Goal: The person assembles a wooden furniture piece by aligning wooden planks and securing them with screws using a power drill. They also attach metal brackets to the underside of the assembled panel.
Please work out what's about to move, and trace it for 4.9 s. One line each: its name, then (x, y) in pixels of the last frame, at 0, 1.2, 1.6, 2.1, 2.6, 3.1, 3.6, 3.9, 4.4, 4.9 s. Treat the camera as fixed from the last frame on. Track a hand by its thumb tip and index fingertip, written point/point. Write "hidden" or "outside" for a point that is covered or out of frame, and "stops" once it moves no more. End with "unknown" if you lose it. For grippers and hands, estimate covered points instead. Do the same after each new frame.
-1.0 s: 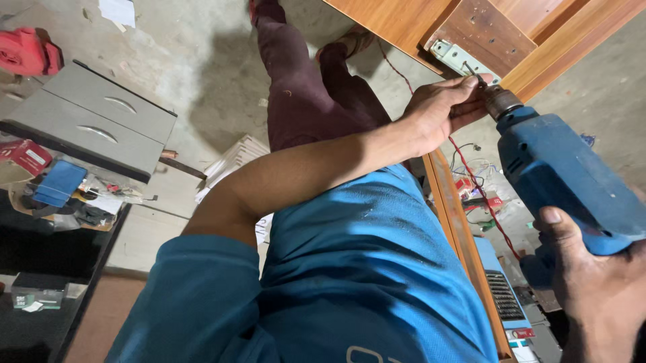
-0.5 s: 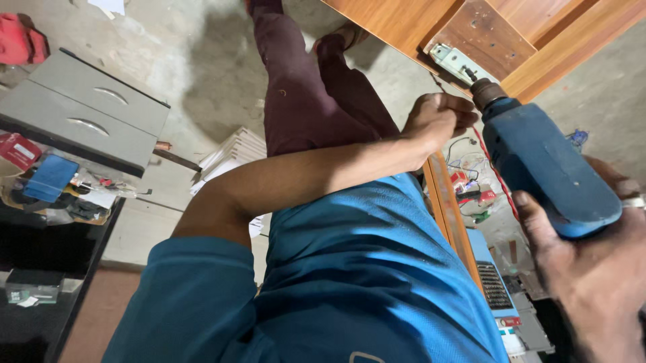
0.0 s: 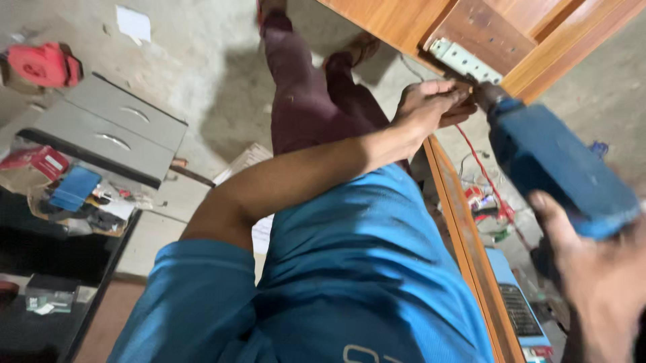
blue power drill: (553, 163) (536, 167) (532, 151) (623, 142) outside outside (435, 116) outside hidden hidden
left hand: (458, 94)/(470, 88) (459, 72)/(480, 70) (456, 79)/(469, 78) (434, 61)/(442, 68) outside outside outside outside unknown
right hand: (540, 202)/(590, 195) (521, 202)/(568, 185) (512, 186)/(559, 171) (589, 170)/(630, 161) (598, 107)/(639, 106) (627, 51)/(644, 71) (401, 161)/(378, 121) outside unknown

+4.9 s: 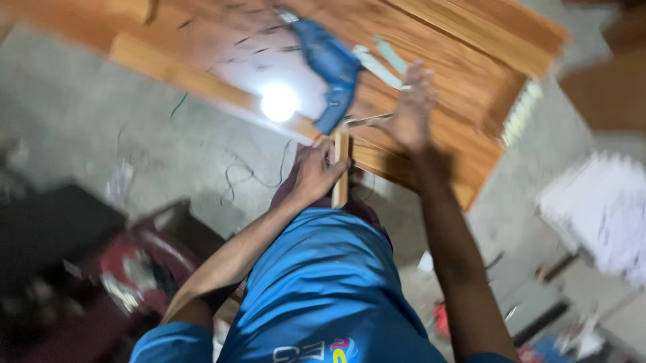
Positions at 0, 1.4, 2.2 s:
short wooden strip: (341, 168) (238, 301) (223, 310)
white metal bracket: (378, 69) (257, 222) (138, 260)
pale green metal bracket: (392, 56) (254, 219) hidden
left hand: (345, 159)/(331, 158) (258, 284)/(258, 289) (237, 292)/(241, 295)
right hand: (370, 122)/(412, 69) (257, 221)/(257, 219) (271, 194)/(270, 184)

